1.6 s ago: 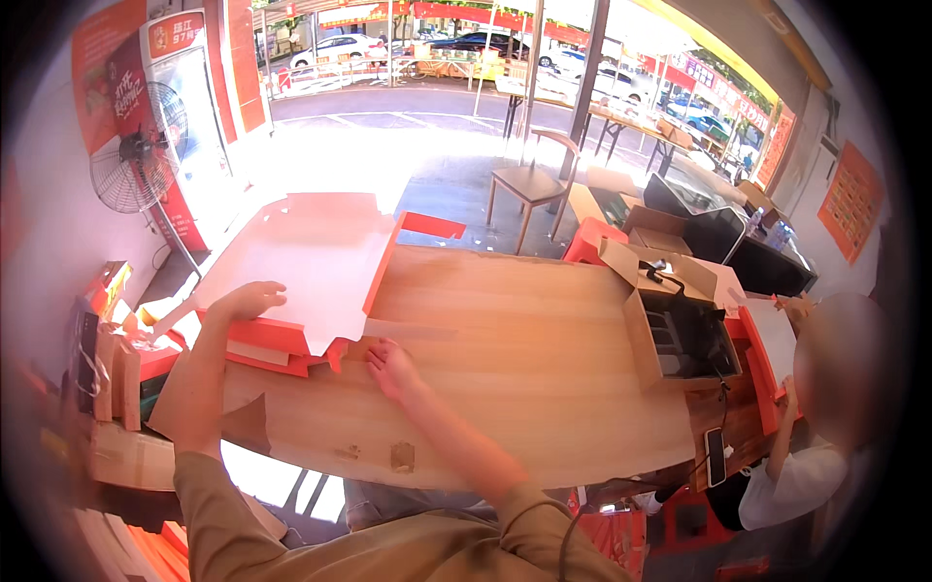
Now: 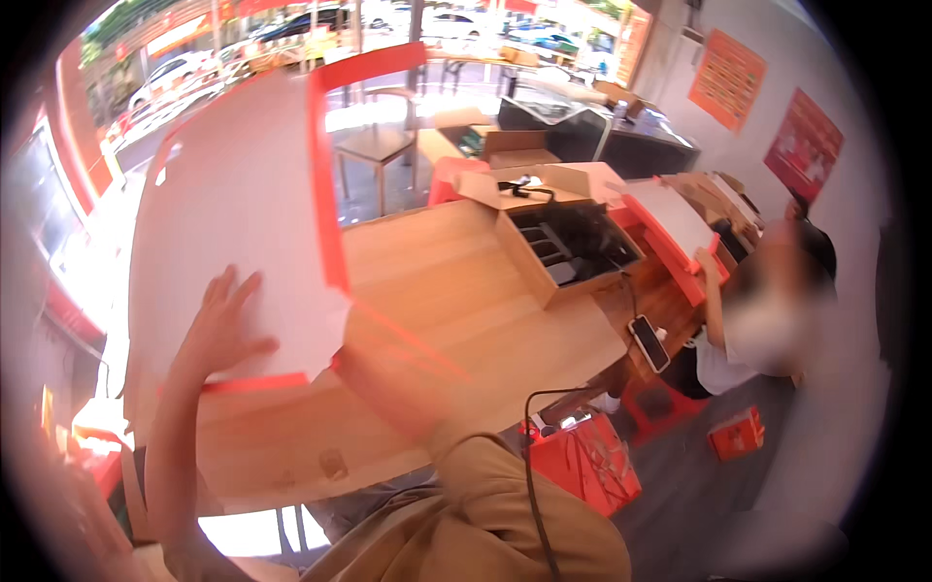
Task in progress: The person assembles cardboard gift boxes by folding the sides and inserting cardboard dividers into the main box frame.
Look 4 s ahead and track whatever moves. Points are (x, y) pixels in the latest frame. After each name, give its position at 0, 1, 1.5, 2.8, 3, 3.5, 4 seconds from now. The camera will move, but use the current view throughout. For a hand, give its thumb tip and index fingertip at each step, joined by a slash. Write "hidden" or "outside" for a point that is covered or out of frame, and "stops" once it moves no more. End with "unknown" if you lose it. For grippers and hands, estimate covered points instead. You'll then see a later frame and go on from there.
stack of unfolded red and white cardboard boxes: (240, 233) (608, 205) (609, 219) (600, 207) (599, 206) (595, 207) (583, 210)
left hand: (267, 349)/(254, 275) (576, 250)/(590, 223) (567, 261)/(582, 237) (615, 258)/(593, 247) (614, 252)/(590, 244) (620, 270)/(593, 258) (613, 265)/(589, 259)
right hand: (285, 279)/(263, 294) (626, 231)/(604, 209) (616, 254)/(598, 231) (642, 263)/(625, 247) (646, 270)/(628, 249) (632, 281)/(623, 258) (585, 302)/(595, 301)

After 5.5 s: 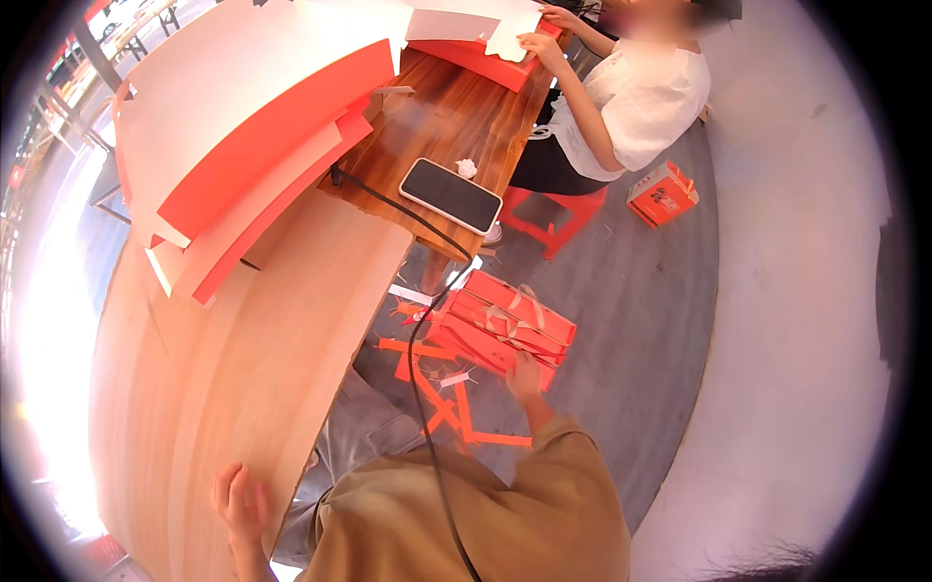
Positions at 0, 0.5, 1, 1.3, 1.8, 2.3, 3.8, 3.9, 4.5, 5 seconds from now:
red gift bag with window and ribbon handles: (495, 335) (495, 335) (495, 335) (495, 335) (493, 345) (497, 345) (537, 343) (582, 326) hidden (116, 487)
left hand: (255, 485)/(244, 469) (259, 493)/(246, 479) (255, 497)/(243, 481) (258, 492)/(245, 479) (267, 486)/(251, 473) (277, 475)/(261, 466) (262, 470)/(254, 462) (261, 474)/(254, 466) (216, 443)/(220, 425) (138, 556)/(119, 514)
right hand: (511, 364)/(513, 352) (531, 312)/(533, 299) (501, 345)/(504, 338) (489, 392)/(486, 371) (486, 382)/(498, 347) (485, 378)/(495, 347) (612, 360)/(618, 321) (668, 367)/(671, 316) unknown

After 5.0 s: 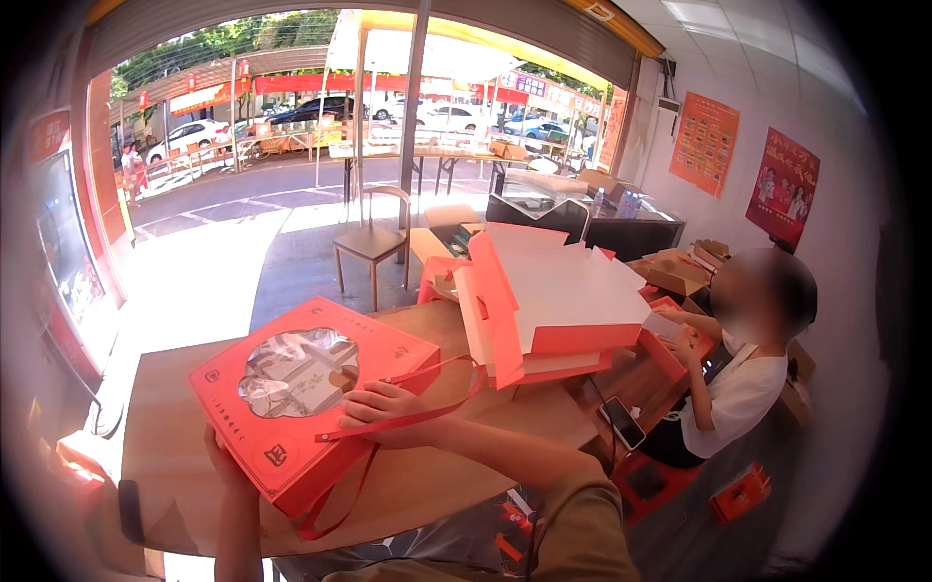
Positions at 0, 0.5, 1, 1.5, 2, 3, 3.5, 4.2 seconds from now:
red box tray with white patterned inserts: (301, 374) (303, 394) (306, 399) (309, 393) (315, 383) (318, 380) stops
left hand: (205, 420)/(236, 394) (237, 427)/(247, 413) (239, 436)/(232, 430) (243, 435)/(235, 437) (276, 460)/(287, 466) (235, 431)/(239, 417) (237, 433)/(242, 414) (211, 427)/(215, 413)
right hand: (358, 425)/(346, 419) (439, 489)/(421, 469) (554, 514)/(560, 512) (374, 488)/(373, 481) (398, 383)/(399, 384) (395, 394)/(392, 386) (382, 404)/(386, 386) (398, 394)/(398, 371)

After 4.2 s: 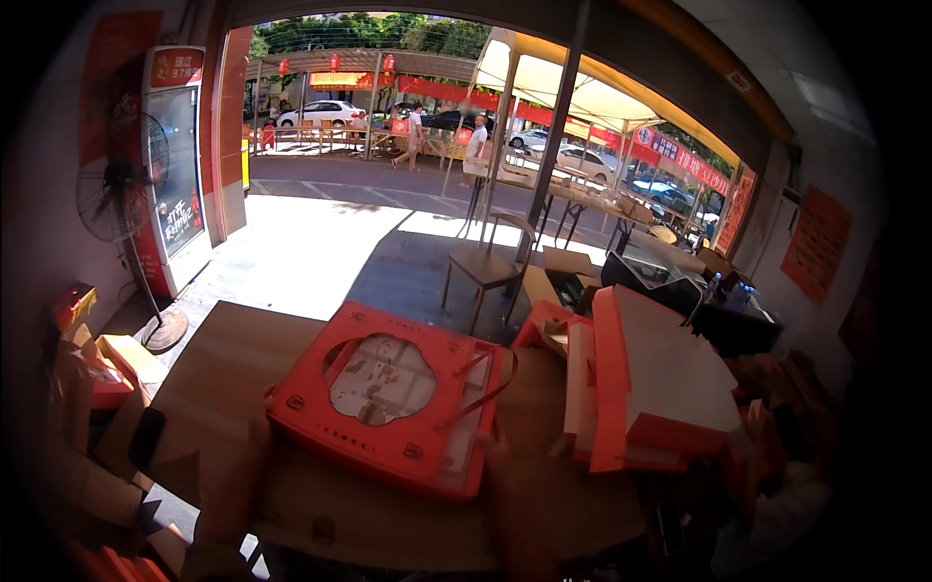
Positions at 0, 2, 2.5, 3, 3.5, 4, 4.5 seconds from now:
red box tray with white patterned inserts: (405, 396) (489, 399) (484, 389) (480, 397) (491, 391) (487, 391) (488, 366)
right hand: (476, 433)/(482, 409) (491, 427)/(497, 411) (498, 427)/(503, 409) (502, 422)/(511, 406) (510, 416)/(518, 411) (516, 419)/(525, 409) (523, 430)/(563, 414)

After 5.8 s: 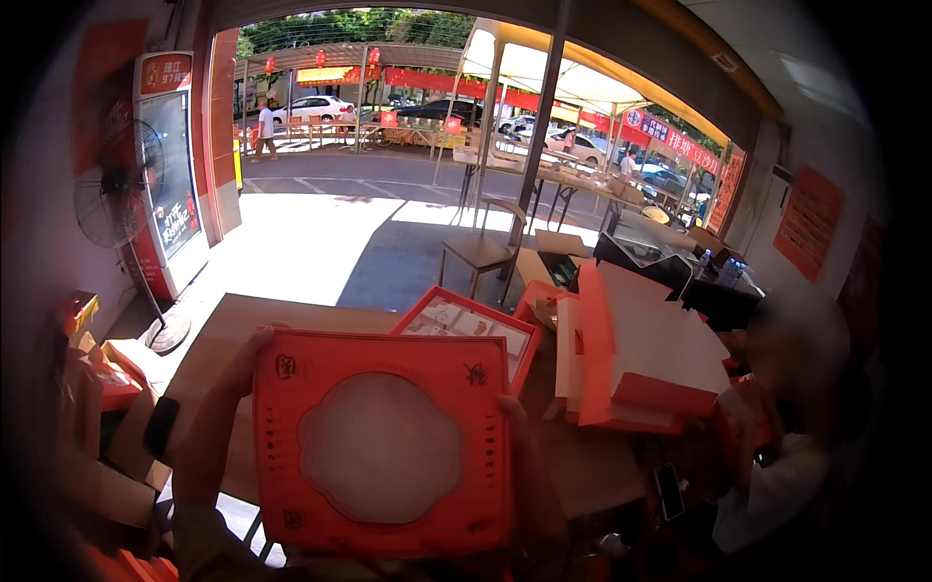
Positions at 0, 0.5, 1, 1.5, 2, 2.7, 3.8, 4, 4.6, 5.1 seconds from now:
red gift bag with window and ribbon handles: (383, 444) (340, 222) (441, 338) (413, 324) (400, 333) stops
left hand: (266, 329)/(289, 333) (93, 316)/(88, 259) (370, 414)/(357, 401) (404, 399)/(397, 351) (392, 390)/(393, 359) (388, 384)/(389, 362) (382, 370)/(384, 353) (374, 362)/(374, 346) (374, 381)/(380, 349) (375, 382)/(384, 349)
right hand: (492, 399)/(497, 359) (503, 362)/(528, 307) (449, 358)/(450, 337) (442, 354)/(438, 344) (430, 361)/(450, 347) (417, 364)/(450, 350) (428, 361)/(462, 348) (423, 363)/(456, 352) (425, 378)/(448, 354) (429, 379)/(442, 353)

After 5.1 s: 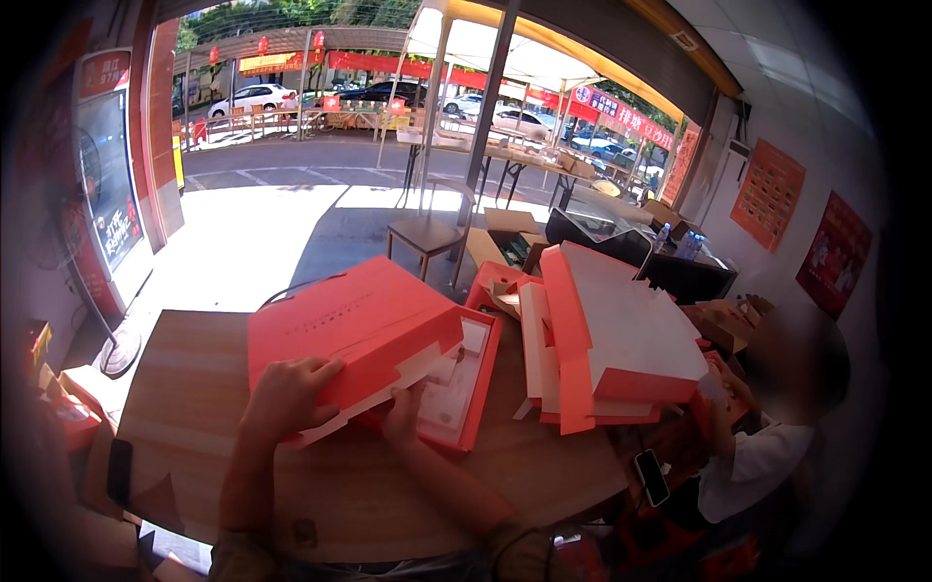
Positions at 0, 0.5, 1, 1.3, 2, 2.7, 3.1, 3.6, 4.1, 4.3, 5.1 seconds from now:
red gift bag with window and ribbon handles: (351, 338) (354, 336) (372, 333) (376, 335) (399, 318) (347, 334) (327, 304) (193, 350) (209, 350) (219, 348) (195, 350)
left hand: (330, 403)/(336, 365) (316, 382)/(319, 368) (368, 408)/(370, 401) (374, 409)/(379, 400) (291, 362)/(280, 341) (273, 327)/(273, 309) (242, 320)/(238, 304) (184, 384)/(180, 380) (242, 401)/(252, 404) (237, 406)/(222, 373) (246, 399)/(216, 377)
right hand: (390, 390)/(401, 357) (395, 384)/(400, 362) (418, 365)/(399, 360) (412, 374)/(402, 361) (446, 347)/(453, 334) (419, 351)/(420, 340) (421, 352)/(417, 333) (384, 362)/(379, 337) (395, 358)/(383, 336) (386, 364)/(377, 344) (364, 392)/(354, 369)

